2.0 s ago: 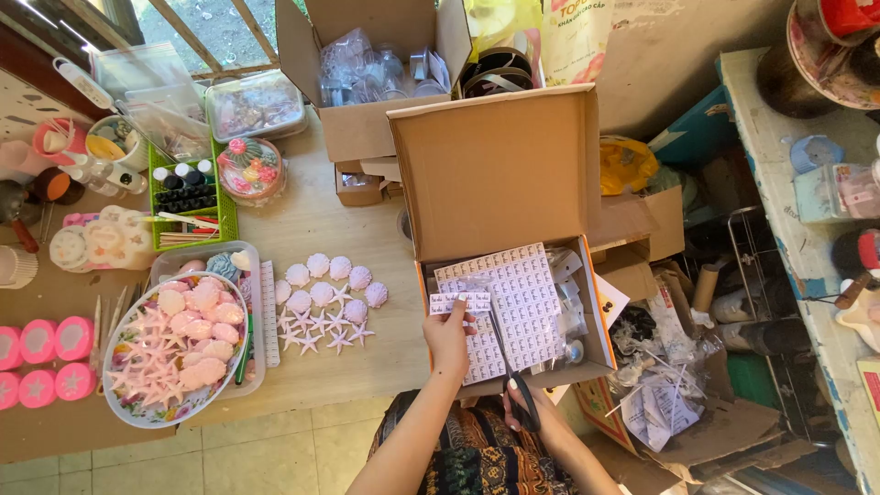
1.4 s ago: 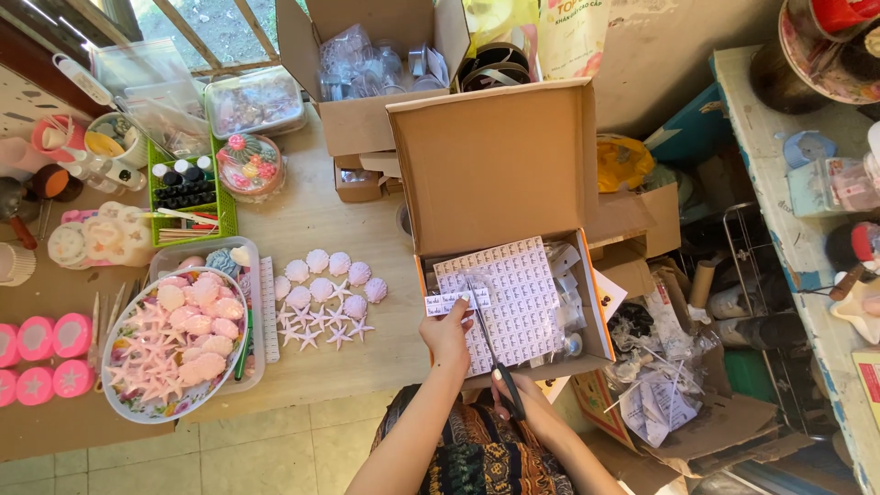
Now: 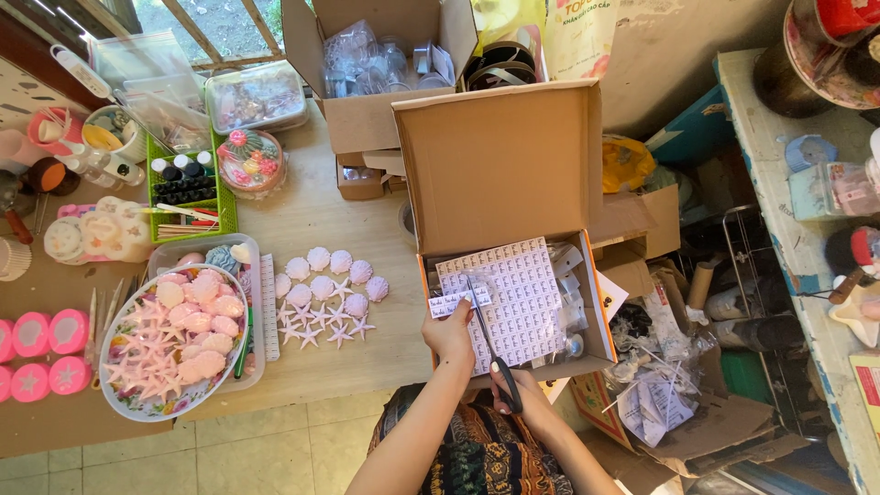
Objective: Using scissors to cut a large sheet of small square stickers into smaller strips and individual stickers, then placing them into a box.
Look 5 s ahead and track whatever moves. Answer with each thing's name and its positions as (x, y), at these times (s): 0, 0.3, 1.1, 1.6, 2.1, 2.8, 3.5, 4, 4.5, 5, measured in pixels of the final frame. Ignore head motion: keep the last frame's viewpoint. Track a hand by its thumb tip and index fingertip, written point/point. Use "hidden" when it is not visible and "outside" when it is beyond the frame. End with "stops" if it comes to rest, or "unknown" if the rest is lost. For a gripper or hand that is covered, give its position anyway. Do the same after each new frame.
black-handled scissors: (494, 357) (497, 356) (506, 352) (502, 367) (504, 363) (504, 360) (506, 360) (508, 345) (519, 367) (513, 361)
right hand: (494, 365)/(497, 394) (496, 365)/(503, 392) (512, 361)/(509, 392) (507, 381)/(511, 411) (510, 372)/(513, 405) (507, 370)/(512, 402) (506, 369)/(517, 398) (525, 351)/(523, 393) (520, 381)/(532, 406) (511, 373)/(524, 398)

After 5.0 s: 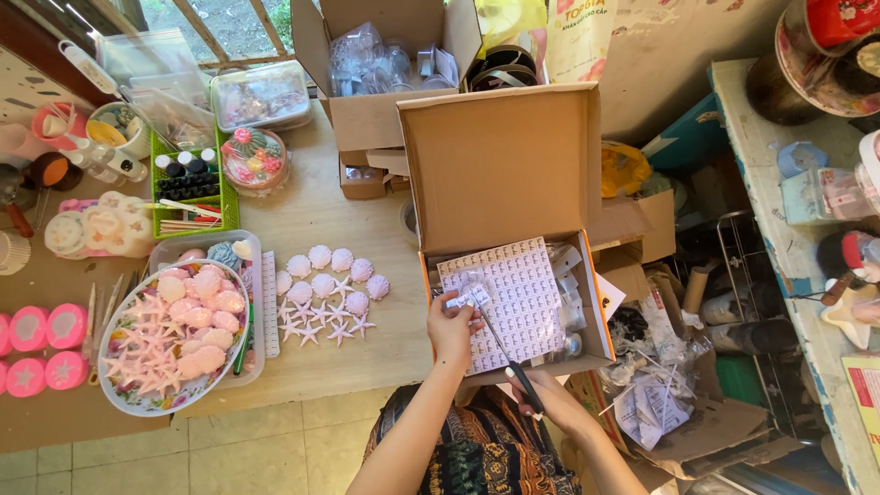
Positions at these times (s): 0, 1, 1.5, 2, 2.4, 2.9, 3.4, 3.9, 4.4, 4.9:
black-handled scissors: (512, 362) (508, 353) (507, 351) (506, 350) (512, 345) (533, 352) (529, 372) (512, 363) stops
right hand: (509, 373)/(522, 398) (509, 364)/(522, 394) (510, 360)/(523, 387) (509, 361)/(523, 388) (520, 352)/(530, 384) (549, 361)/(552, 395) (529, 387)/(541, 413) (509, 376)/(518, 401) (508, 371)/(518, 400) (507, 370)/(520, 400)

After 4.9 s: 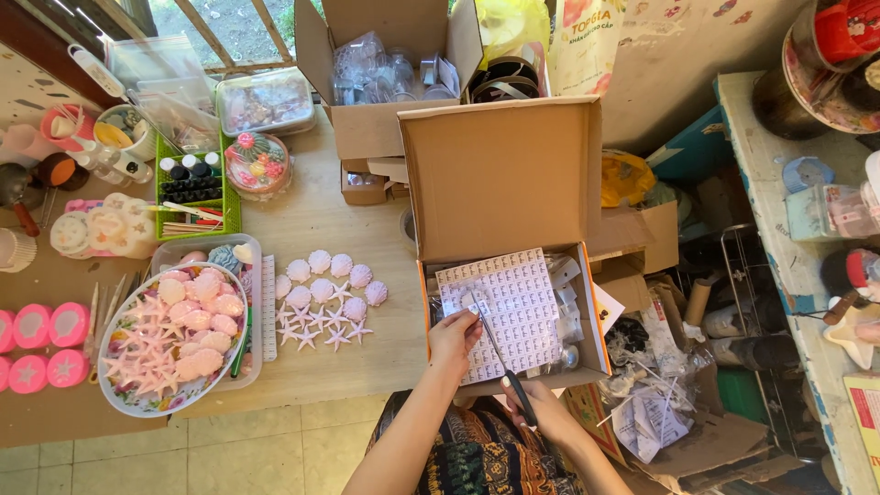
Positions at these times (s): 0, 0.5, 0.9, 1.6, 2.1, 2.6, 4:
black-handled scissors: (507, 371) (506, 364) (507, 363) (537, 367) (542, 368) (524, 365) (502, 283)
left hand: (473, 314)/(473, 311) (472, 312)/(471, 310) (471, 313)/(470, 310) (470, 308)/(468, 301) (473, 307)/(470, 304) (461, 299)/(467, 292) (473, 311)/(478, 305)
right hand: (505, 380)/(517, 411) (504, 374)/(517, 402) (504, 373)/(519, 400) (543, 376)/(544, 409) (543, 376)/(543, 407) (519, 374)/(525, 402) (491, 306)/(500, 300)

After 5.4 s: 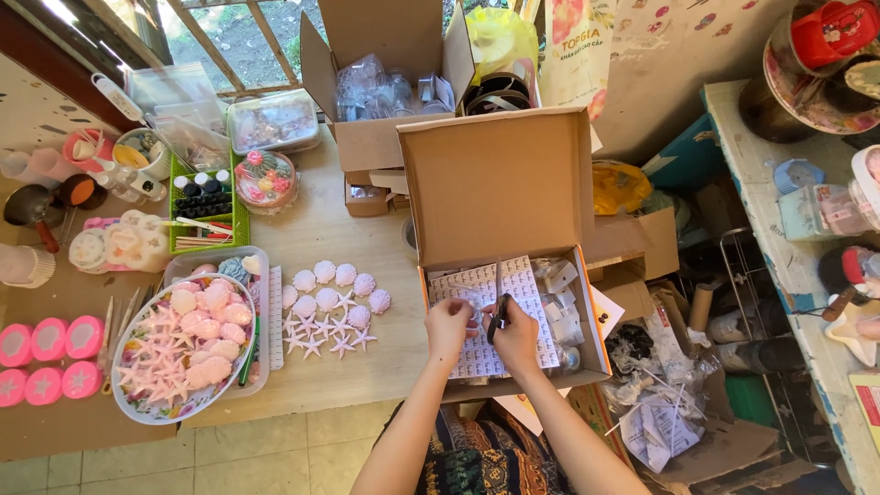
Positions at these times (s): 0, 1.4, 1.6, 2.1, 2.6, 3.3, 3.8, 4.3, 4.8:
black-handled scissors: (499, 296) (505, 370) (504, 367) (503, 368) (509, 378) (506, 417) (512, 374) (560, 330) (562, 340)
small sticker strip: (476, 311) (473, 310) (472, 312) (473, 317) (468, 325) (462, 382) (436, 344) (392, 349) (411, 366)
left hand: (468, 303)/(471, 308) (469, 309)/(469, 303) (468, 310)/(469, 305) (470, 316)/(471, 310) (457, 320)/(457, 307) (456, 383)/(468, 372) (417, 352)/(423, 341) (388, 349)/(386, 339) (407, 366)/(409, 357)
right hand: (485, 315)/(491, 310) (501, 380)/(512, 413) (504, 377)/(514, 413) (503, 375)/(511, 414) (512, 388)/(518, 420) (522, 430)/(543, 458) (536, 402)/(544, 402) (564, 363)/(589, 355) (459, 304)/(463, 289)

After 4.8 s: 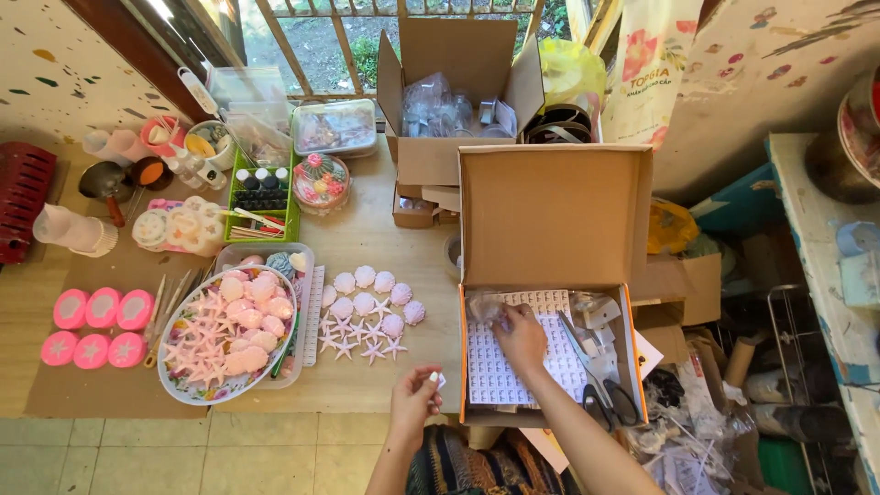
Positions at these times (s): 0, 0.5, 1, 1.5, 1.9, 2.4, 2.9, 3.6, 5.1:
black-handled scissors: (595, 374) (595, 374) (595, 374) (595, 374) (595, 374) (595, 374) (595, 374) (595, 374) (632, 389)
large sticker sheet: (523, 348) (523, 348) (523, 348) (523, 348) (523, 348) (523, 348) (523, 348) (523, 348) (569, 347)
small sticker strip: (439, 380) (431, 392) (429, 396) (434, 386) (446, 330) (508, 345) hidden hidden hidden
small clear plastic bag: (485, 308) (483, 307) (483, 311) (484, 311) (485, 324) (517, 359) (516, 370) (447, 359) (453, 375)
left hand: (435, 378)/(438, 370) (428, 389)/(432, 382) (426, 394)/(430, 386) (428, 383)/(428, 381) (439, 334)/(437, 326) (504, 351)/(511, 342) (492, 356)/(503, 343) (432, 347)/(440, 334) (545, 378)/(574, 394)
right hand: (495, 324)/(501, 310) (492, 318)/(493, 304) (494, 322)/(493, 305) (494, 310)/(493, 304) (499, 323)/(499, 315) (524, 345)/(523, 344) (529, 357)/(530, 356) (562, 370)/(566, 357) (600, 403)/(625, 387)

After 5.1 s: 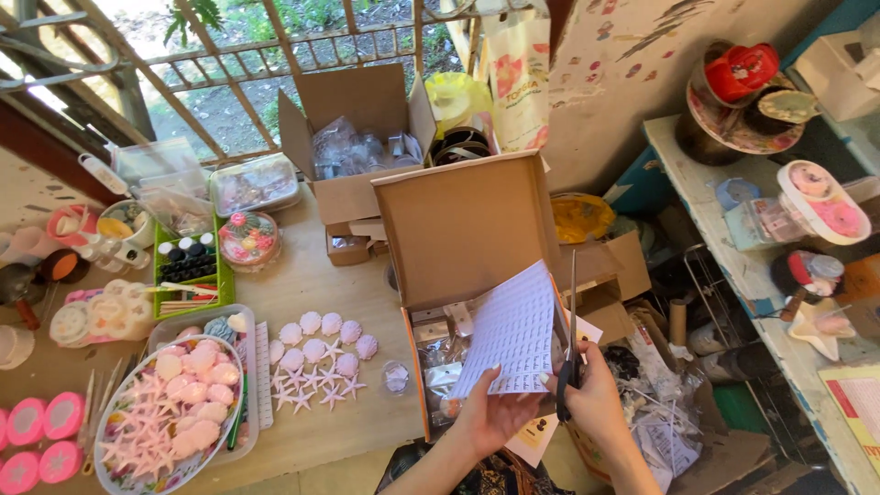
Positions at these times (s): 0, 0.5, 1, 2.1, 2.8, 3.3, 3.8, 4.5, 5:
black-handled scissors: (569, 355) (612, 411) (538, 398) (538, 389) (534, 399) (528, 387) (524, 393) (525, 387) (592, 373)
large sticker sheet: (512, 334) (433, 305) (412, 262) (420, 305) (426, 328) (405, 301) (405, 313) (410, 267) (526, 249)
left hand: (497, 369)/(527, 376) (454, 332)/(435, 309) (454, 329)/(431, 303) (449, 335)/(437, 311) (446, 342)/(435, 321) (441, 340)/(424, 314) (435, 341)/(426, 316) (442, 332)/(438, 312) (397, 392)/(380, 358)
right hand: (547, 377)/(566, 356) (569, 436)/(587, 394) (535, 437)/(516, 387) (542, 433)/(510, 372) (533, 434)/(509, 377) (522, 435)/(512, 380) (508, 432)/(511, 380) (511, 423)/(511, 382) (574, 387)/(575, 357)

